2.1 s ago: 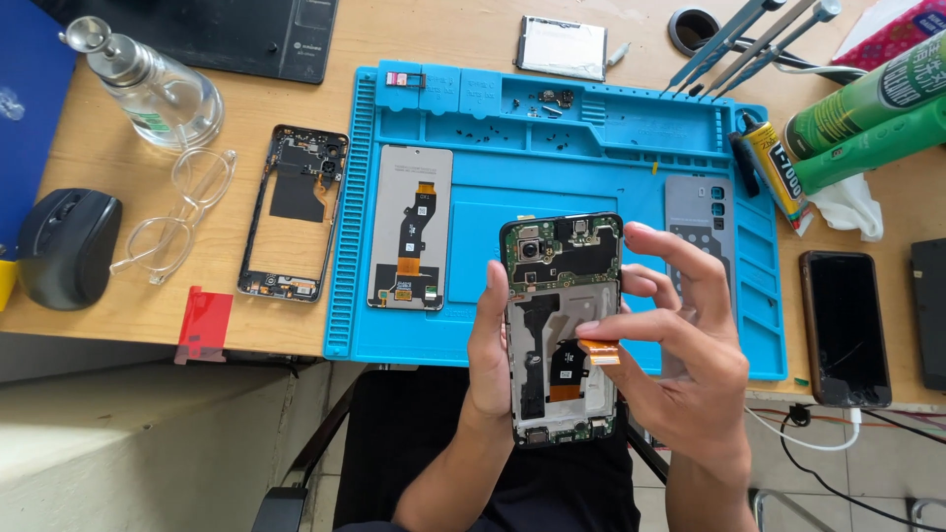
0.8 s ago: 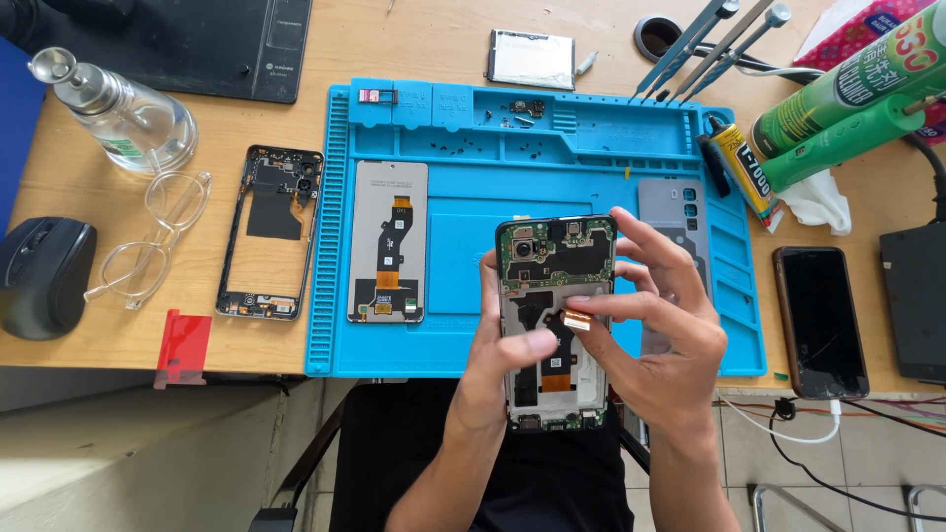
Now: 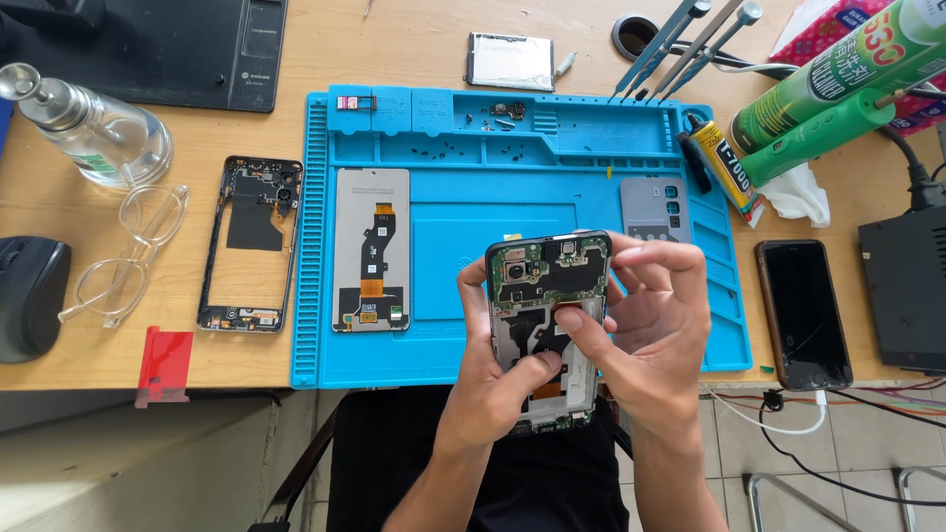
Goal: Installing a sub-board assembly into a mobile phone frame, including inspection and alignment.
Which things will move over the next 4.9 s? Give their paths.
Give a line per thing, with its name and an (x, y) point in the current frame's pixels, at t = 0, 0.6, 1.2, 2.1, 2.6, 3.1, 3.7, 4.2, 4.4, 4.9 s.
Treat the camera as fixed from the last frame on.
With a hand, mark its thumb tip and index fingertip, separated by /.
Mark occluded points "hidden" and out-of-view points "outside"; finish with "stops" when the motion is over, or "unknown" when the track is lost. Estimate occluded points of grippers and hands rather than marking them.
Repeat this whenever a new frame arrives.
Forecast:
opened phone chassis with exposed circuit board and flex cable: (548, 331) (550, 334) (530, 320) (463, 306) (501, 293) (496, 384) (472, 377) (577, 305) (593, 303) (523, 271)
left hand: (554, 349)/(512, 259) (554, 356)/(510, 275) (547, 333)/(492, 249) (485, 319)/(459, 247) (561, 341)/(517, 267) (507, 393)/(469, 267) (510, 412)/(443, 263) (621, 343)/(564, 248) (624, 379)/(540, 238) (465, 416)/(363, 285)
right hand: (565, 312)/(628, 265) (565, 310)/(612, 251) (557, 310)/(590, 210) (514, 370)/(540, 303) (575, 342)/(637, 294) (578, 415)/(688, 392) (634, 415)/(769, 378) (559, 364)/(660, 282) (567, 345)/(640, 258) (537, 325)/(533, 217)

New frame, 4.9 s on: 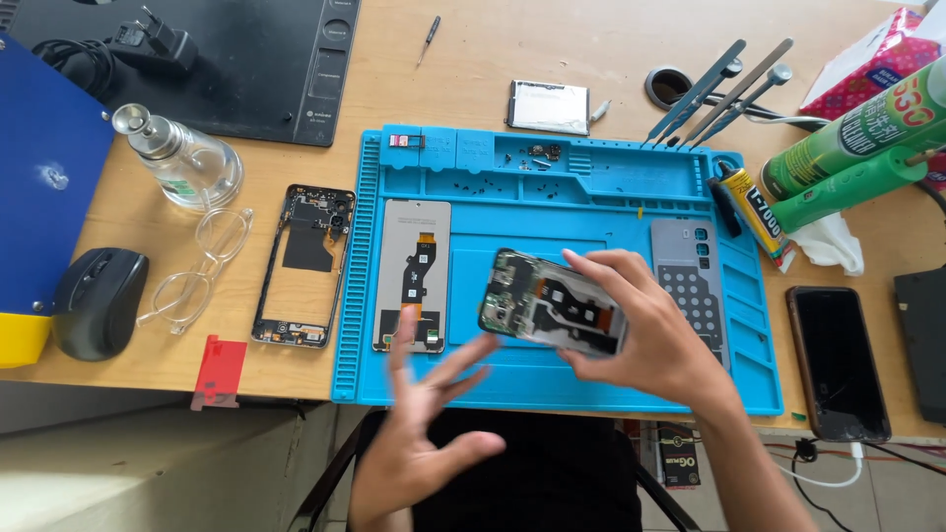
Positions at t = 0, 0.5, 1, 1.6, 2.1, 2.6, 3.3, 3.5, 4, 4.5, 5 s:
opened phone chassis with exposed circuit board and flex cable: (554, 303) (533, 285) (542, 287) (544, 283) (545, 295) (540, 294) (526, 292) (525, 290) (524, 292) (550, 296) (526, 297)
left hand: (497, 439)/(407, 309) (425, 363)/(417, 324) (513, 325)/(539, 222) (518, 320)/(538, 204) (509, 336)/(530, 220) (505, 327)/(516, 211) (472, 330)/(482, 205) (472, 327)/(482, 208) (476, 325)/(484, 216) (515, 337)/(542, 228) (426, 267)/(422, 178)
right hand: (566, 355)/(565, 253) (550, 328)/(537, 259) (553, 326)/(543, 291) (549, 322)/(542, 284) (554, 338)/(554, 266) (555, 333)/(561, 266) (517, 329)/(501, 241) (513, 327)/(499, 246) (512, 329)/(504, 243) (593, 340)/(590, 230) (589, 339)/(587, 233)

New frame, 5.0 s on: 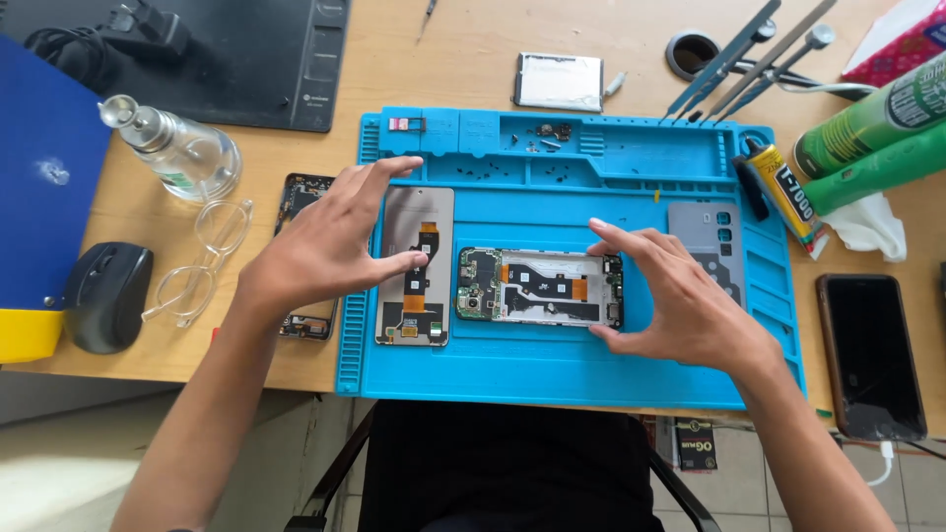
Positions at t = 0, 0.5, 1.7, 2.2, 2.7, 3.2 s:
left hand: (425, 261)/(420, 166) (493, 334)/(508, 231) (484, 326)/(506, 225) (483, 327)/(499, 223) (383, 258)/(439, 216) (384, 285)/(445, 243)
right hand: (597, 332)/(595, 222) (601, 335)/(594, 222) (598, 331)/(591, 220) (596, 332)/(587, 222) (672, 388)/(670, 399) (666, 387)/(663, 401)

